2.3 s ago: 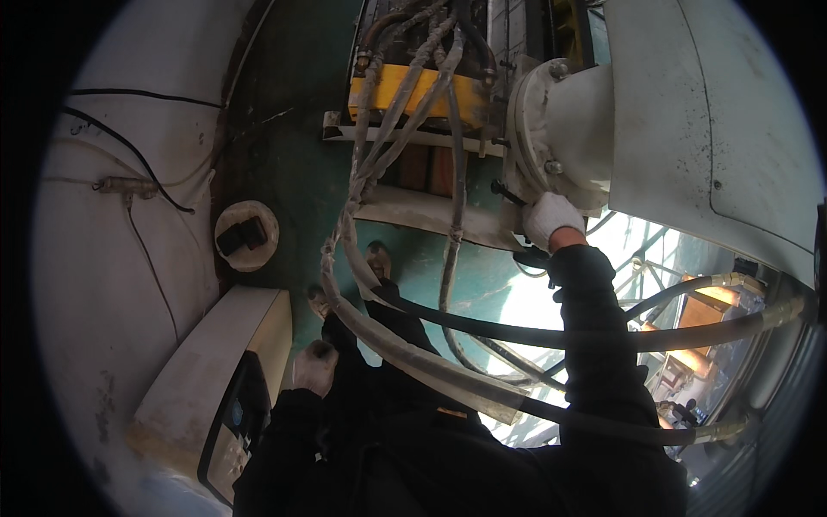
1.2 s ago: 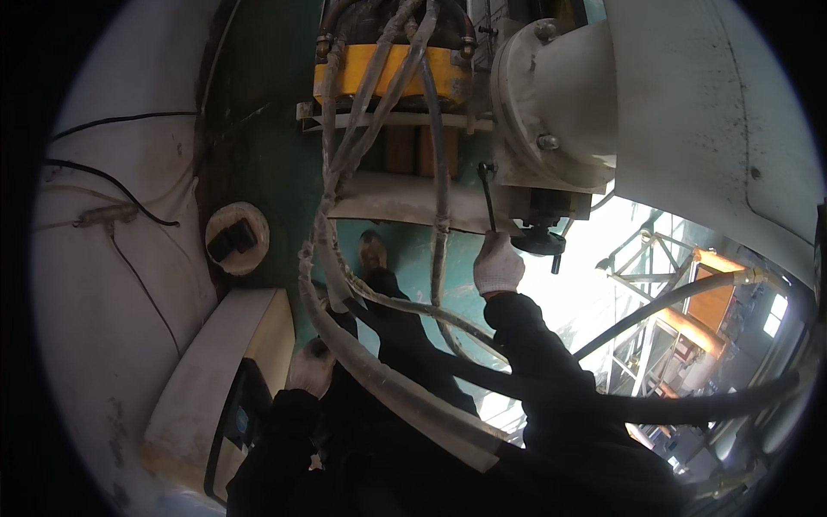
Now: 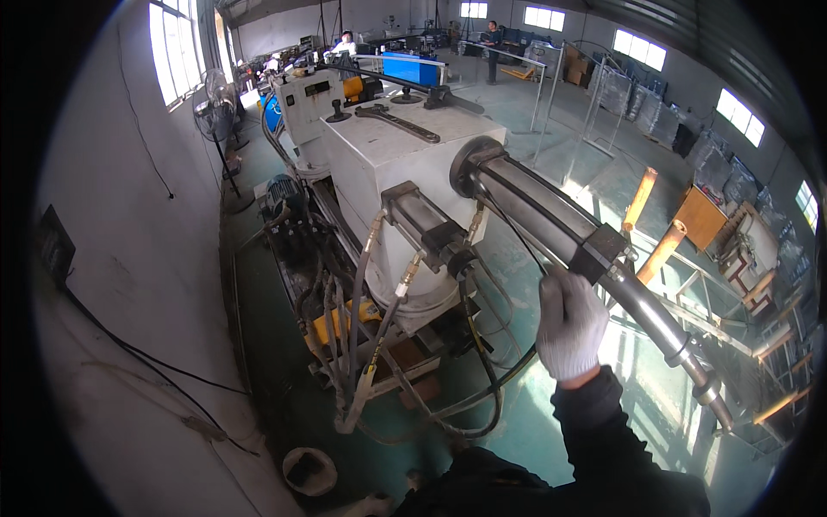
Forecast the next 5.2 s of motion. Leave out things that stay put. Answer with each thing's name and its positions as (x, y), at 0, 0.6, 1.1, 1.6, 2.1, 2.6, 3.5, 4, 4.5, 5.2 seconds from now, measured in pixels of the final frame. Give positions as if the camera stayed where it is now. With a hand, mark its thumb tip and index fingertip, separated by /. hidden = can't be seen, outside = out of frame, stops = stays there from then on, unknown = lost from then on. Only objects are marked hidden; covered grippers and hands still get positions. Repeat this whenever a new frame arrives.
green tape measure: hidden hidden hidden (611, 472) (646, 418) (642, 311) (541, 168) (490, 136) (440, 107) (430, 100)
left hand: (389, 494)/(387, 492) (432, 505)/(425, 505) (475, 512)/(475, 499) (621, 465)/(606, 455) (664, 409)/(643, 412) (643, 310)/(634, 319) (538, 175)/(537, 179) (488, 144)/(488, 143) (438, 111)/(438, 110) (430, 105)/(430, 105)
right hand: (550, 287)/(551, 274) (444, 118)/(452, 113) (539, 468)/(532, 462) (620, 470)/(611, 468) (648, 426)/(641, 425) (665, 246)/(662, 247) (510, 105)/(507, 107) (438, 86)/(433, 89) (379, 86)/(376, 88) (368, 90)/(366, 91)

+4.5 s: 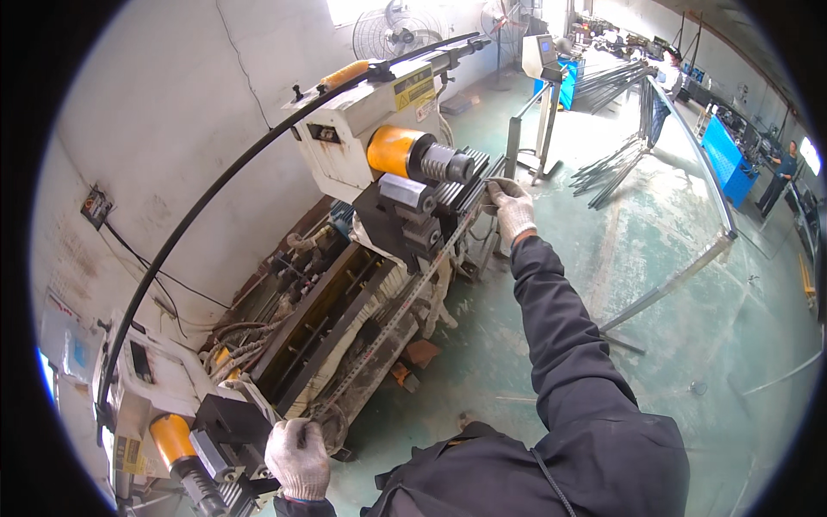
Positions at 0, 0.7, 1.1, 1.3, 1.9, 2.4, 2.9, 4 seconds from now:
green tape measure: (302, 430) (310, 400) (307, 402) (282, 432) (274, 499) outside (237, 508) outside
left hand: (311, 427)/(307, 427) (317, 400)/(314, 401) (316, 400)/(312, 401) (291, 427)/(289, 428) (249, 515)/(247, 515) outside outside outside/(304, 516)
right hand: (491, 182)/(488, 181) (476, 172)/(473, 170) (473, 173)/(473, 171) (473, 180)/(476, 175) (492, 161)/(487, 164) (373, 319)/(368, 312) (352, 347)/(346, 328) (322, 468)/(321, 460)

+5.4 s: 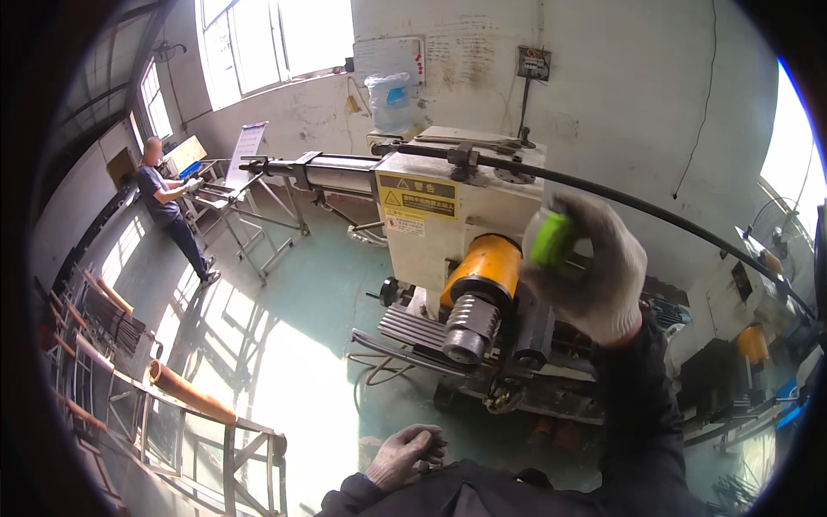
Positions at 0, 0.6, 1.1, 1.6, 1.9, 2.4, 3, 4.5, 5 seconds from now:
green tape measure: (552, 240) (327, 465) outside outside hidden hidden hidden hidden hidden
left hand: (422, 434)/(434, 432) (306, 484)/(334, 458) outside outside unknown
right hand: (527, 266)/(561, 196) (351, 473)/(301, 450) outside outside outside outside outside unknown

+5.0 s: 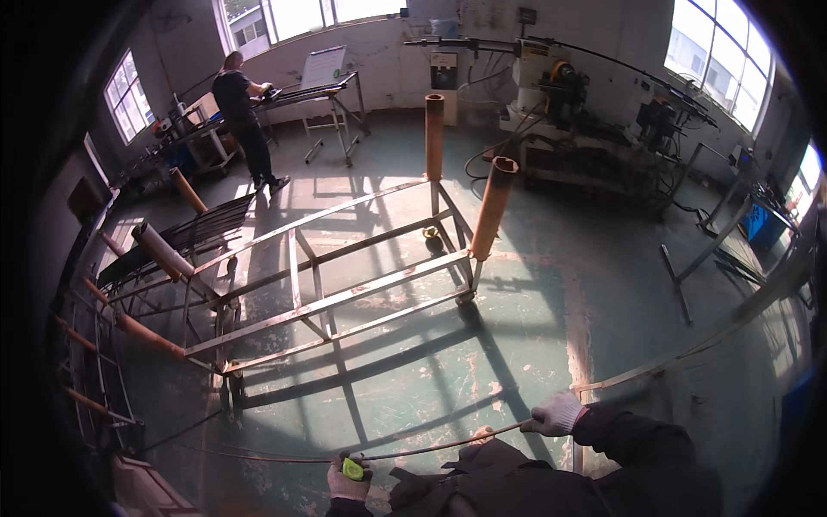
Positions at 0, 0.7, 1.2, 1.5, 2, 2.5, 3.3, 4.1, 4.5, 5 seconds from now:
green tape measure: (353, 469) (504, 222) (614, 144) (635, 158) (619, 119) (610, 112) (605, 106) (599, 106) (601, 109) (600, 118)
long rusty metal rod: (388, 455) (529, 240) (626, 159) (630, 176) (624, 126) (611, 117) (611, 119) (607, 114) (608, 115) (615, 113)
left hand: (330, 455)/(346, 455) (486, 198)/(503, 198) (610, 126)/(611, 134) (634, 148)/(633, 152) (617, 109)/(618, 115) (607, 103)/(609, 110) (601, 99)/(604, 103) (596, 100)/(599, 105) (599, 103)/(600, 106) (599, 113)/(600, 118)
right hand: (522, 431)/(546, 423) (662, 241)/(671, 239) (710, 216)/(715, 216) (663, 163)/(657, 159) (656, 126)/(652, 128) (635, 110)/(632, 110) (633, 108)/(630, 110) (634, 112)/(632, 114) stops

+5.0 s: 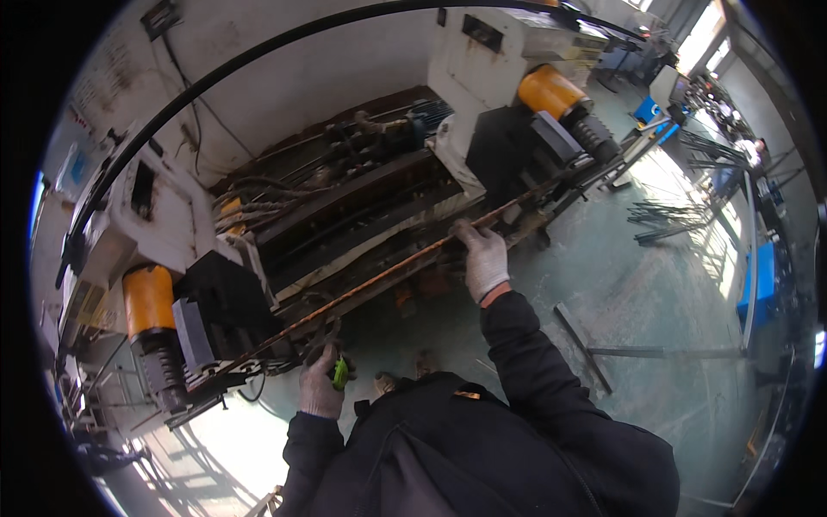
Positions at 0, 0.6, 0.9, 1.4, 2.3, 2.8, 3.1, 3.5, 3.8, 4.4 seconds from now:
long rusty metal rod: (384, 275) (391, 263) (357, 285) (381, 269) (421, 238) (418, 235) (416, 235) (393, 260) (364, 272) (371, 261)
left hand: (330, 345)/(343, 348) (334, 405)/(329, 403) (332, 427)/(333, 428) (330, 423)/(328, 424) (356, 394)/(347, 394) (360, 375)/(351, 374) (360, 372)/(352, 371) (352, 407)/(347, 407) (356, 412)/(354, 415) (366, 415)/(361, 417)
right hand: (460, 226)/(453, 229) (469, 231)/(461, 220) (469, 215)/(460, 234) (466, 213)/(452, 230) (446, 210)/(435, 232) (441, 209)/(431, 224) (441, 209)/(429, 223) (456, 215)/(444, 225) (467, 213)/(460, 218) (475, 207)/(459, 205)

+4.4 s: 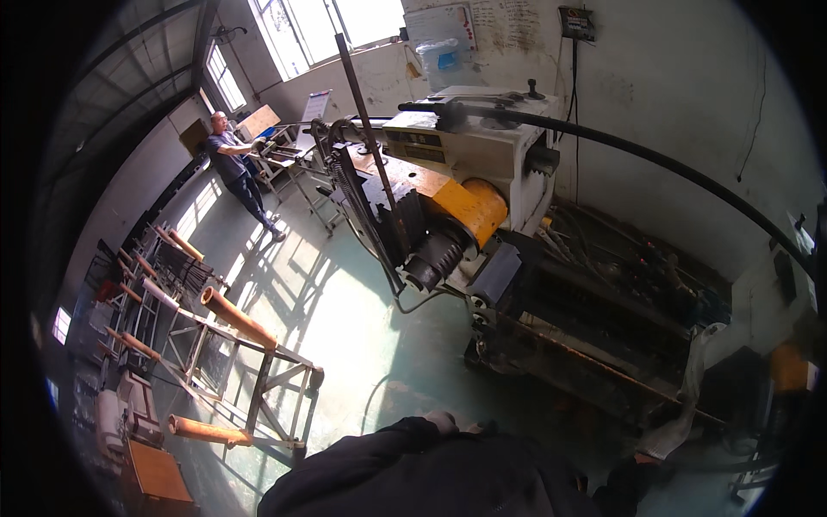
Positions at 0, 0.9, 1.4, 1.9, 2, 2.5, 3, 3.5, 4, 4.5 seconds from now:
long rusty metal rod: (601, 366) (589, 352) (591, 359) (558, 356) (557, 360) (550, 383) (597, 365) (339, 417) (169, 396) (142, 487)
left hand: (458, 432)/(452, 429) (454, 451)/(443, 451) (444, 470)/(434, 471) (429, 482)/(426, 483) (422, 487)/(419, 488) outside outside outside outside outside
right hand: (684, 405)/(677, 394) (661, 393)/(659, 379) (663, 385)/(652, 376) (663, 374)/(655, 367) (659, 374)/(660, 365) (670, 423)/(664, 405) (652, 417)/(665, 410) (354, 458)/(360, 444) (189, 418)/(191, 420) (130, 458)/(135, 464)

